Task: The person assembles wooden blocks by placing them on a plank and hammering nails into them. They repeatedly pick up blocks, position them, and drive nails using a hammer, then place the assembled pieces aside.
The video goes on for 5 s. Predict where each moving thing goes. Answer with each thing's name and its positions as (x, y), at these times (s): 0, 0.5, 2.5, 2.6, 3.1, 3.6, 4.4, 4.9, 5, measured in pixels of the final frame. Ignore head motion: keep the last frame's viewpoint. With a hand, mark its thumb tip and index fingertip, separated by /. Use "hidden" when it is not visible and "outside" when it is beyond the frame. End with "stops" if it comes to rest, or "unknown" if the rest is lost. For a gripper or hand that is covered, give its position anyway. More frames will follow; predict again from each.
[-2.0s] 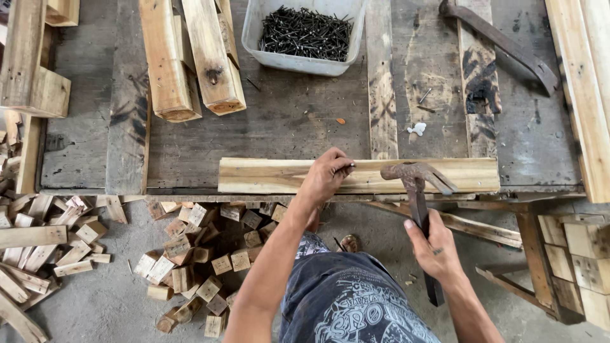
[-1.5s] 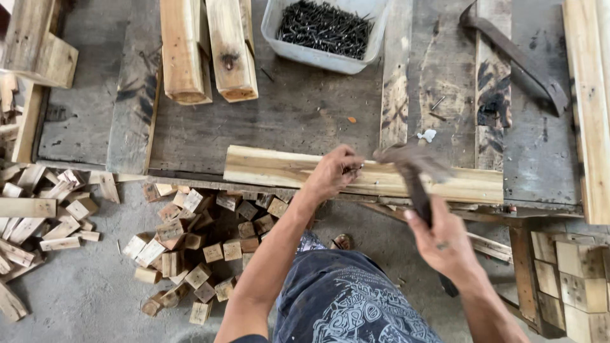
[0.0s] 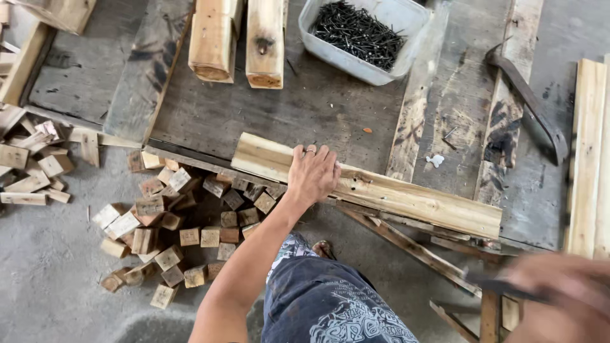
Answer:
rusty claw hammer: (510, 289) (542, 274) (411, 250) (422, 246) hidden hidden (423, 80) (409, 100) (410, 91)
wooden plank with three nailed blocks: (365, 188) (365, 187) (359, 192) (366, 194) (378, 126) (272, 5) outside outside outside
clear plastic tub of nails: (362, 36) (362, 36) (362, 36) (362, 36) (362, 36) (362, 36) (367, 50) (379, 45) (382, 39)
left hand: (337, 165)/(329, 160) (337, 167)/(331, 161) (338, 183)/(336, 154) (331, 197)/(335, 156) (300, 177)/(299, 127) (265, 47)/(248, 26) outside/(322, 7) outside/(321, 12) outside
right hand: (519, 277)/(529, 263) (526, 286)/(543, 267) (413, 262)/(423, 259) (401, 252)/(410, 251) (403, 187)/(410, 190) unknown

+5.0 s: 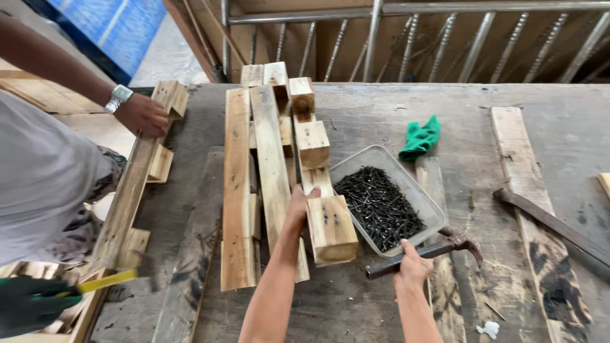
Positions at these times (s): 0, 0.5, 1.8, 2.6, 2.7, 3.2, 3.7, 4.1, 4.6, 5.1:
rusty claw hammer: (431, 252) (432, 248) (453, 303) outside stops
wooden plank with three nailed blocks: (315, 171) (310, 172) (302, 174) hidden hidden hidden hidden (306, 241) stops
clear plastic tub of nails: (386, 203) (385, 199) (412, 246) stops
left hand: (315, 184)/(308, 180) (327, 246)/(323, 229) (320, 254)/(321, 249) outside outside outside outside outside outside outside
right hand: (404, 239)/(413, 239) (406, 232)/(416, 229) (426, 279)/(432, 284) outside outside outside outside outside outside outside

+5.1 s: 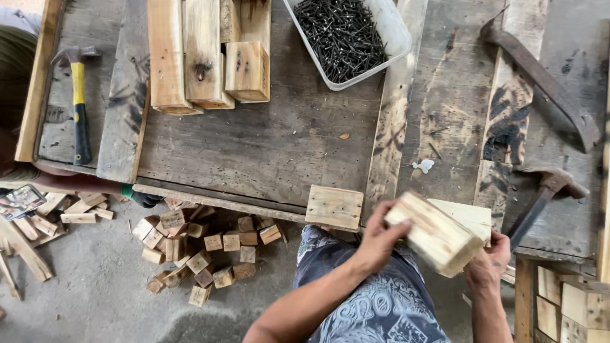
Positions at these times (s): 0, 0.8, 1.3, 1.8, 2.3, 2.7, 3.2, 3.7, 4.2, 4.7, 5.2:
wooden block with dark streaks: (434, 233) (340, 201) (343, 187) (325, 207) (342, 208) (342, 208) (342, 208) (341, 173) (343, 206) stops
tan wooden block with nail holes: (335, 208) (335, 208) (335, 208) (335, 208) (260, 193) (259, 189) (260, 185) (262, 185) (264, 187) (265, 192) (250, 194)
pale whitish wooden block: (465, 219) (442, 219) (442, 216) (442, 229) (441, 224) (443, 220) (458, 230) stops
left hand: (398, 220)/(391, 198) (330, 219)/(339, 179) (327, 185)/(349, 155) (327, 234)/(328, 185) (310, 208)/(286, 155) (278, 189)/(252, 163) (258, 181)/(229, 158) (262, 184)/(237, 160) (252, 177)/(239, 157) (253, 213)/(250, 165) (259, 201)/(253, 148)
right hand: (468, 229)/(486, 224) (430, 252)/(451, 205) (427, 239)/(451, 200) (450, 252)/(447, 208) (456, 246)/(443, 203) (457, 244)/(451, 201) (361, 235)/(361, 191) (352, 177)/(345, 150) (357, 209)/(346, 180) (419, 223)/(423, 204) (517, 256)/(527, 249)

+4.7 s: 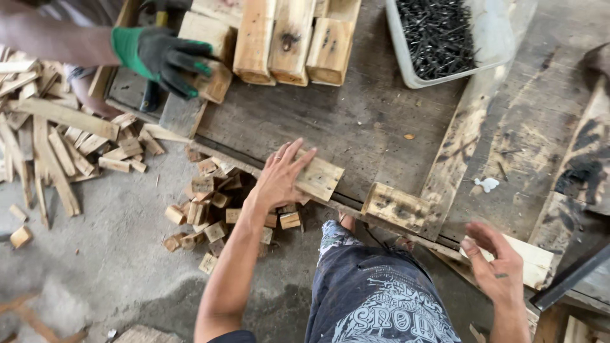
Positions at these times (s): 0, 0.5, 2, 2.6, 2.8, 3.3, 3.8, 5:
yellowish wooden plank with a knot: outside outside (405, 208) (423, 217) stops
small bunch of dark nails: hidden hidden hidden hidden hidden (448, 23) (434, 11) (433, 37)
left hand: (297, 194)/(306, 146) (308, 183)/(316, 129) (339, 178)/(312, 176) (430, 96)/(428, 88) (456, 39)/(466, 25) (458, 25)/(458, 18) (443, 2)/(444, 9) (442, 53)/(444, 39)
right hand: (466, 242)/(475, 223) (568, 300)/(580, 296) (485, 263)/(495, 214) (546, 264)/(572, 255) (578, 281)/(589, 288) (583, 283)/(590, 290) (576, 241)/(590, 248) (477, 130)/(482, 125)

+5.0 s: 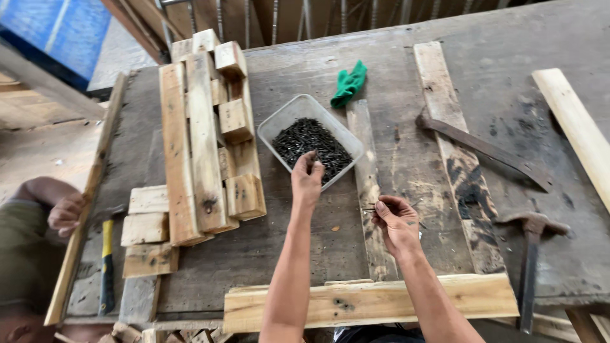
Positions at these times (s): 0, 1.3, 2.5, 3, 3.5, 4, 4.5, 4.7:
rusty claw hammer: (530, 259) (530, 259) (530, 259) (530, 259) (530, 259) (530, 259) (517, 255) (546, 269)
pale whitish wooden block: hidden (507, 300) (483, 295) (482, 293) (481, 294) (488, 298) hidden hidden
yellowish wooden plank with a knot: (372, 303) (379, 304) (352, 298) (349, 299) (344, 297) (353, 301) (347, 301) (347, 301)
small bunch of dark nails: (313, 158) (407, 281) (405, 265) (409, 265) (404, 262) (444, 293) (439, 281) (445, 285)
left hand: (324, 165)/(321, 155) (419, 284)/(419, 273) (407, 268)/(400, 275) (410, 270)/(402, 274) (409, 264)/(402, 266) (456, 292)/(459, 286) (447, 279)/(452, 276) (448, 281)/(457, 279)
right hand: (380, 203)/(381, 198) (488, 335)/(499, 267) (474, 319)/(465, 263) (475, 319)/(467, 259) (471, 318)/(460, 275) (484, 320)/(475, 270) (508, 272)/(519, 255) (538, 278)/(535, 264)

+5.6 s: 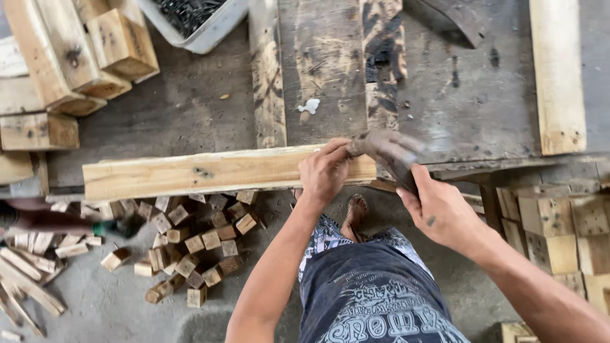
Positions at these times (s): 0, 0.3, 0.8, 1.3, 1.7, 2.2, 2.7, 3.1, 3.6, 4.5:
rusty claw hammer: (400, 171) (451, 186) (440, 231) (438, 233) (427, 232) (416, 221) (416, 222) (416, 220) (419, 174) (400, 152)
left hand: (349, 156)/(353, 150) (343, 181)/(335, 136) (311, 197)/(306, 147) (313, 200)/(310, 151) (317, 199)/(308, 152) (326, 196)/(317, 148) (329, 195)/(323, 144) (330, 195)/(324, 145) (328, 193)/(326, 144) (325, 197)/(320, 146)
right hand: (405, 197)/(412, 173) (434, 199)/(438, 188) (418, 237)/(420, 226) (416, 239)/(420, 228) (407, 241)/(411, 229) (399, 231)/(402, 218) (400, 230)/(405, 217) (403, 225)/(406, 214) (406, 181)/(410, 178) (363, 168)/(387, 151)

